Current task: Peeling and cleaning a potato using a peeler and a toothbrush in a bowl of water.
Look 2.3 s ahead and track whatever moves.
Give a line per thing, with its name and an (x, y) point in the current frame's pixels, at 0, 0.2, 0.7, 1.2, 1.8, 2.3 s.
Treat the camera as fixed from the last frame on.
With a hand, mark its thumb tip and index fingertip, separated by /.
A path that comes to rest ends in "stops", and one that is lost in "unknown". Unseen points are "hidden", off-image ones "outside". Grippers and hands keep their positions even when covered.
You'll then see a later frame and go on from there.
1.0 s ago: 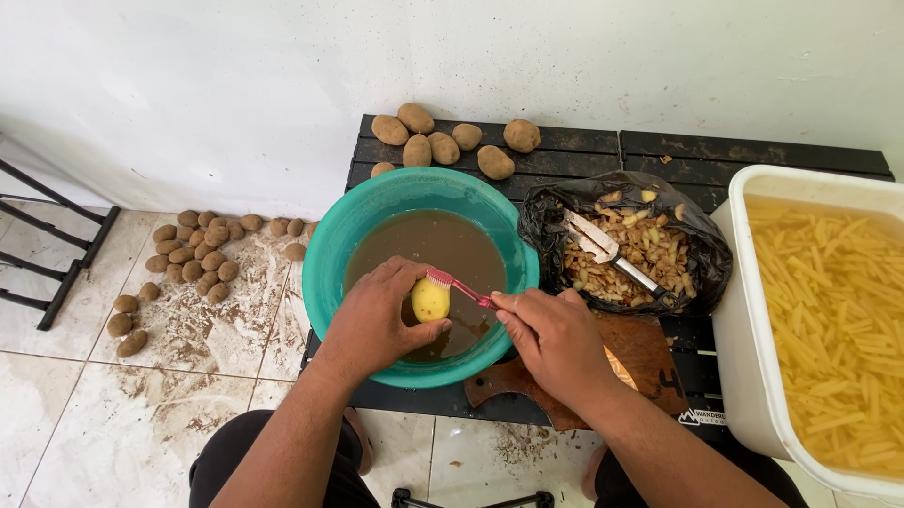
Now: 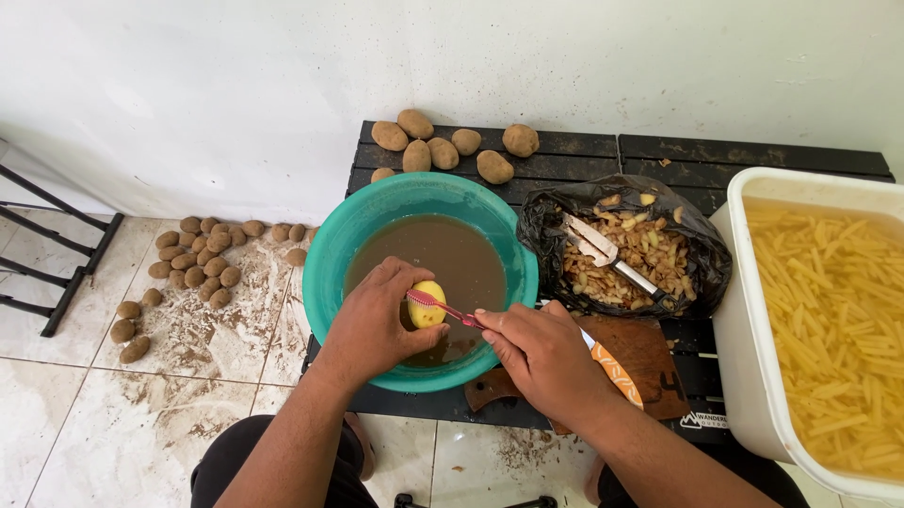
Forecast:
pink toothbrush: (452, 312) (461, 297) (463, 294) (457, 303) stops
right hand: (488, 336)/(475, 314) (495, 326)/(483, 308) (497, 320)/(484, 303) (493, 327)/(478, 309) stops

